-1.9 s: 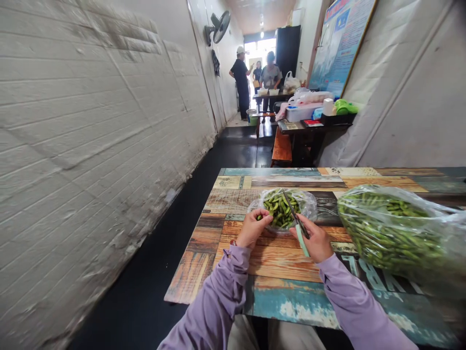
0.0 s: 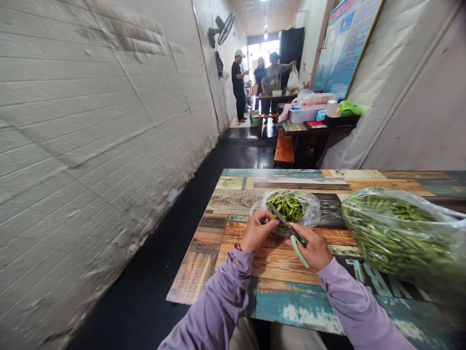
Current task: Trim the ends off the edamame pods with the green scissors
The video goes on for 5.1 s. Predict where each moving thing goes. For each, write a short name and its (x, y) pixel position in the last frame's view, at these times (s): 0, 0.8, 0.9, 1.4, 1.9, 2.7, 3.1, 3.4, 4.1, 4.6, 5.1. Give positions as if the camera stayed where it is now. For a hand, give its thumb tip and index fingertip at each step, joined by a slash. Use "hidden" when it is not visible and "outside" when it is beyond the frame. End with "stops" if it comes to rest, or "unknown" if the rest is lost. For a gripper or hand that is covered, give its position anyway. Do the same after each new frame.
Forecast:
green-handled scissors: (291, 232) (291, 234) (291, 234) (291, 234) (291, 236) (303, 226) (301, 227) (300, 227) (292, 234) stops
right hand: (289, 241)/(287, 224) (288, 241)/(287, 224) (288, 241)/(287, 224) (288, 242)/(287, 224) (288, 242)/(287, 225) (295, 231)/(299, 215) (294, 232)/(298, 216) (294, 233)/(296, 217) (288, 241)/(287, 223) stops

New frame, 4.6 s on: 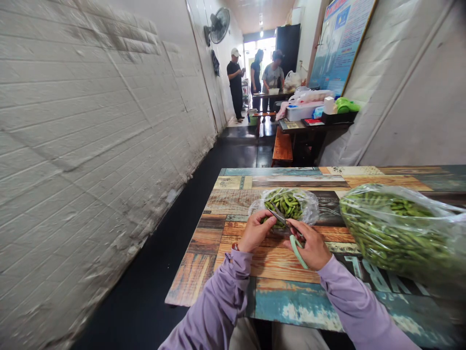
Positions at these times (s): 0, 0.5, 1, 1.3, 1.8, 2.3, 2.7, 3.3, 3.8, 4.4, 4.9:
green-handled scissors: (291, 233) (292, 234) (291, 228) (294, 231) (292, 233) (291, 232) (305, 220) (316, 214) (317, 213) (379, 241) (379, 241)
few green edamame pods: (265, 220) (265, 220) (258, 214) (263, 217) (263, 215) (264, 214) (245, 218) (242, 210) (245, 211) (249, 212) (239, 209)
left hand: (277, 219)/(277, 220) (278, 220)/(276, 220) (272, 214)/(268, 212) (266, 210)/(261, 211) (272, 214)/(268, 214) (271, 213)/(267, 213) (248, 204)/(247, 207) (249, 208)/(249, 205) (259, 214)/(259, 208) (257, 212)/(256, 214) (250, 207)/(246, 207)
right hand: (287, 241)/(286, 222) (286, 241)/(285, 224) (288, 234)/(289, 217) (288, 237)/(289, 219) (287, 238)/(287, 221) (287, 237)/(287, 221) (299, 226)/(303, 212) (318, 220)/(322, 206) (318, 221)/(321, 210) (299, 203)/(298, 190) (295, 188)/(294, 193)

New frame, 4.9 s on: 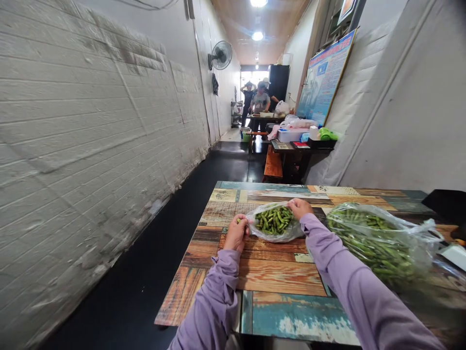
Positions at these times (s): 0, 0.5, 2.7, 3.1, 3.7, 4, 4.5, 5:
small plastic bag of edamame: (275, 221) (276, 225) (277, 227) (281, 232) (300, 223) (299, 221) (289, 215) (291, 219)
few green edamame pods: (238, 221) hidden hidden hidden hidden (258, 222) hidden hidden
left hand: (250, 219)/(245, 220) (257, 225)/(255, 217) (257, 227)/(252, 217) (258, 221)/(259, 228) (273, 217)/(270, 225) (270, 219)/(266, 216) (277, 230)/(279, 222) (229, 227)/(232, 224)
right hand: (289, 204)/(288, 208) (290, 193)/(290, 199) (297, 217)/(292, 216) (306, 217)/(295, 217) (328, 212)/(319, 209) (328, 220)/(328, 205) (303, 240)/(303, 219) (311, 244)/(318, 226)

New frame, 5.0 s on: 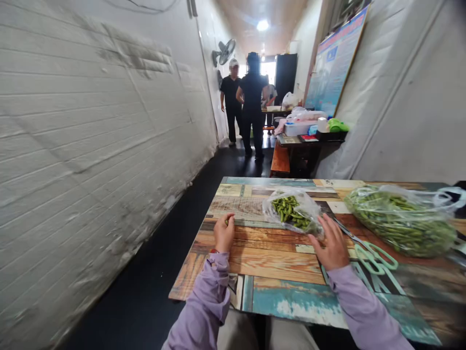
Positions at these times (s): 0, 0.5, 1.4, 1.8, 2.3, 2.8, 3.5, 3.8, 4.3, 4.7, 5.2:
green-handled scissors: (366, 249) (366, 249) (366, 249) (366, 249) (351, 239) (364, 262) (302, 229) (292, 224) (287, 230) (284, 231) (282, 232)
small plastic bag of edamame: (292, 211) (294, 211) (306, 208) stops
few green edamame pods: hidden hidden (276, 224) (267, 221) (265, 221) (267, 220) (261, 220) (260, 217) (259, 221) stops
left hand: (233, 218)/(236, 215) (271, 229)/(274, 228) (286, 224)/(284, 222) (273, 217)/(270, 222) (271, 221)/(269, 219) (268, 216)/(266, 218) (266, 215)/(265, 218) (263, 212)/(262, 216) (266, 214)/(262, 216) (266, 215)/(265, 214) (269, 216)/(266, 219)
right hand: (311, 235)/(318, 217) (287, 227)/(279, 219) (291, 219)/(286, 218) (327, 228)/(324, 221) (356, 249)/(351, 240) (366, 268)/(363, 254) (296, 229)/(290, 220) (284, 225)/(281, 216) (279, 233)/(275, 224) (279, 236)/(278, 220) (278, 239)/(275, 222)

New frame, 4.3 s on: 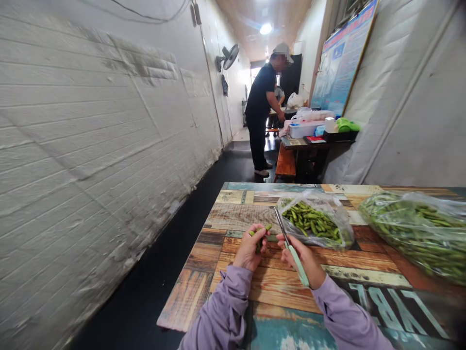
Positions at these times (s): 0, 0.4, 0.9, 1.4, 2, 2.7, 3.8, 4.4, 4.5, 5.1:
green-handled scissors: (291, 249) (287, 249) (286, 250) (290, 252) (293, 244) (290, 247) (293, 247) (300, 240) (300, 241) (290, 249)
few green edamame pods: (259, 236) (259, 236) (259, 238) (258, 234) (257, 235) (260, 236) (264, 234) (277, 243) (277, 243) (264, 242)
left hand: (267, 229)/(263, 229) (267, 230)/(266, 227) (270, 231)/(268, 233) (272, 233)/(270, 232) (272, 235)/(269, 233) (264, 229)/(259, 228) (270, 233)/(266, 231) (288, 247)/(285, 244) (288, 246)/(287, 244) (269, 230)/(268, 230)
right hand: (282, 251)/(278, 238) (282, 254)/(281, 234) (281, 257)/(278, 237) (283, 257)/(279, 237) (287, 249)/(284, 234) (286, 251)/(284, 234) (286, 248)/(286, 233) (292, 244)/(292, 231) (292, 245)/(292, 231) (287, 251)/(285, 233)

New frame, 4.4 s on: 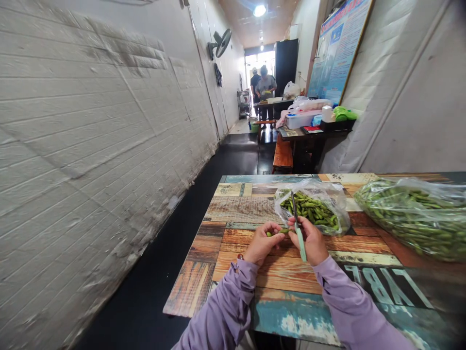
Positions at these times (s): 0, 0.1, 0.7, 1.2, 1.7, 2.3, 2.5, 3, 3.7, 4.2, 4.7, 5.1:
green-handled scissors: (298, 227) (297, 229) (289, 237) (287, 240) (289, 236) (329, 216) (327, 216) (322, 219) (292, 235) (292, 233) (295, 231) (291, 233)
few green edamame pods: (275, 232) (276, 232) (263, 232) (265, 234) (261, 233) hidden hidden hidden hidden hidden hidden hidden
few green edamame pods: hidden hidden hidden hidden hidden hidden hidden (274, 214) (264, 218) (267, 220) (267, 222) (265, 223)
left hand: (286, 235)/(283, 232) (286, 235)/(285, 232) (268, 220)/(266, 220) (274, 224)/(273, 226) (266, 220)/(266, 219) (297, 214)/(300, 214) (301, 219)/(302, 220) (284, 212)/(282, 214) (277, 215)/(275, 216) (281, 218)/(279, 218) (272, 212)/(268, 215) (273, 212)/(268, 214)
right hand: (290, 232)/(290, 220) (290, 233)/(289, 221) (285, 239)/(284, 223) (284, 243)/(280, 227) (284, 239)/(283, 225) (320, 212)/(319, 205) (317, 212)/(317, 205) (314, 215)/(312, 206) (286, 240)/(285, 224) (285, 238)/(284, 223) (287, 234)/(288, 219) (286, 238)/(286, 222)

